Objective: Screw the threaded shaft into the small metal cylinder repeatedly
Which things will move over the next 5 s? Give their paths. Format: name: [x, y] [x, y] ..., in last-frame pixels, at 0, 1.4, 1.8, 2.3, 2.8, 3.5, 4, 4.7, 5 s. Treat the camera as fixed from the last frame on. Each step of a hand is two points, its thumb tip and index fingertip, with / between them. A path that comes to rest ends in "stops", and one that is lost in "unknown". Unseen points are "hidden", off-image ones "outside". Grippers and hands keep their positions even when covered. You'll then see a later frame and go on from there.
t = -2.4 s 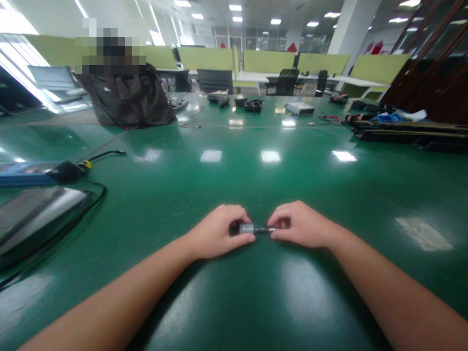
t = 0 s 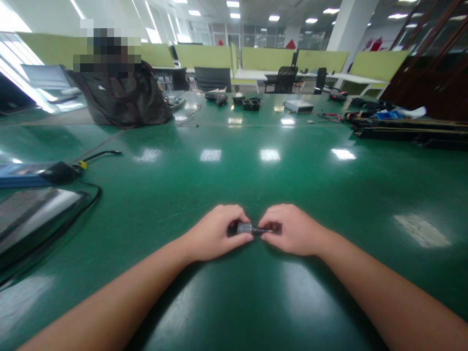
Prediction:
small dark threaded fitting: [259, 231] [269, 230] [278, 227] [254, 231] [255, 231] [256, 231] [256, 232] [261, 232] [265, 231]
right hand: [265, 236]/[262, 235] [274, 235]/[271, 234] [282, 231]/[279, 229] [258, 237]/[255, 232] [258, 236]/[253, 233] [260, 238]/[256, 237] [262, 237]/[258, 236] [267, 237]/[262, 236] [270, 235]/[265, 234]

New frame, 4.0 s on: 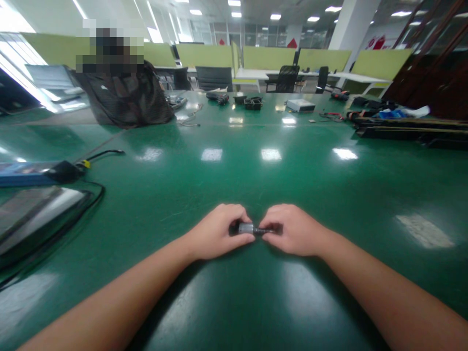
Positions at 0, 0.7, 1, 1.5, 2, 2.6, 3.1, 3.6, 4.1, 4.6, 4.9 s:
small dark threaded fitting: [260, 231] [264, 231] [268, 230] [271, 229] [288, 223] [280, 223] [261, 222] stops
left hand: [254, 238]/[249, 230] [255, 238]/[250, 229] [253, 237]/[248, 230] [254, 237]/[249, 228] [255, 235]/[250, 227] [255, 233]/[249, 226] [254, 232]/[252, 220] [255, 234]/[252, 224] [253, 230]/[249, 223] stops
right hand: [266, 236]/[262, 235] [270, 236]/[265, 235] [273, 234]/[268, 233] [277, 233]/[272, 232] [293, 229]/[286, 226] [283, 230]/[280, 224] [260, 227]/[257, 223] [262, 231]/[257, 224] [266, 229]/[260, 221] [260, 229]/[257, 225] [260, 227]/[258, 224]

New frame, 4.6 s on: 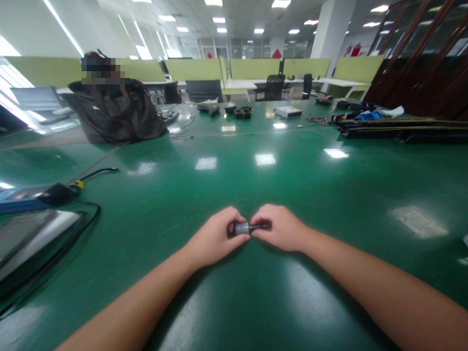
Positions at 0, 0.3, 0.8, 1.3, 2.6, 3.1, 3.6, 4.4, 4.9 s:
small dark threaded fitting: [252, 228] [252, 227] [256, 226] [273, 221] [252, 228] [252, 228] [254, 228] [263, 227] [270, 224]
right hand: [254, 233]/[252, 230] [255, 231]/[253, 229] [260, 231]/[256, 227] [274, 225]/[272, 222] [254, 233]/[251, 231] [256, 233]/[252, 231] [257, 233]/[256, 230] [266, 230]/[265, 229] [272, 229]/[270, 227]

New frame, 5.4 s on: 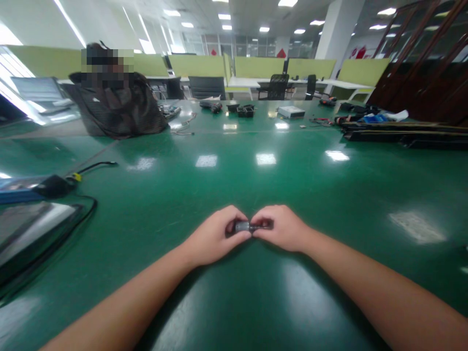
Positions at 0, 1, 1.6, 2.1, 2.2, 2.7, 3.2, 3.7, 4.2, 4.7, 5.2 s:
small dark threaded fitting: [253, 227] [253, 228] [255, 229] [259, 229] [259, 229] [263, 226] [272, 223] [270, 225] [254, 227] stops
right hand: [255, 233]/[252, 228] [256, 233]/[253, 231] [258, 234]/[257, 232] [262, 234]/[261, 232] [263, 234]/[262, 231] [267, 232]/[266, 230] [274, 227]/[273, 224] [269, 233]/[269, 228] [254, 234]/[253, 230] stops

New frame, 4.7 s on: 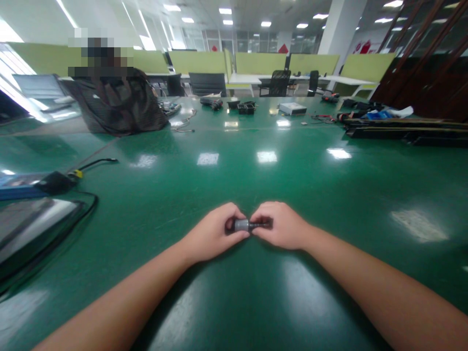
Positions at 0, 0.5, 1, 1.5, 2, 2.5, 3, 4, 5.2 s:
small dark threaded fitting: [252, 225] [252, 225] [253, 225] [255, 225] [258, 224] [263, 224] [272, 221] [253, 226] [251, 226]
right hand: [255, 231]/[252, 228] [255, 231]/[252, 227] [256, 231]/[253, 228] [257, 232]/[256, 228] [261, 231]/[261, 228] [265, 231]/[266, 228] [273, 227]/[273, 223] [257, 231]/[253, 228] [253, 232]/[249, 229]

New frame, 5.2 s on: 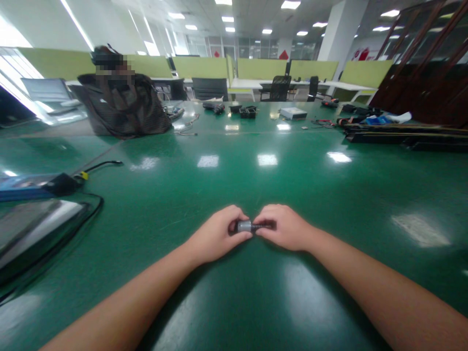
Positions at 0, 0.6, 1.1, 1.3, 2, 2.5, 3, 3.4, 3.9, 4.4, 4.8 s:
small dark threaded fitting: [255, 227] [257, 227] [260, 226] [262, 227] [271, 226] [258, 225] [256, 226] [255, 226] [255, 227] [258, 228] [261, 226]
right hand: [257, 232]/[253, 230] [259, 234]/[257, 231] [262, 232]/[263, 229] [265, 233]/[265, 230] [271, 233]/[272, 230] [260, 234]/[253, 224] [258, 232]/[254, 229] [257, 233]/[253, 229] [259, 232]/[255, 230] [261, 233]/[257, 231] [265, 232]/[261, 230]

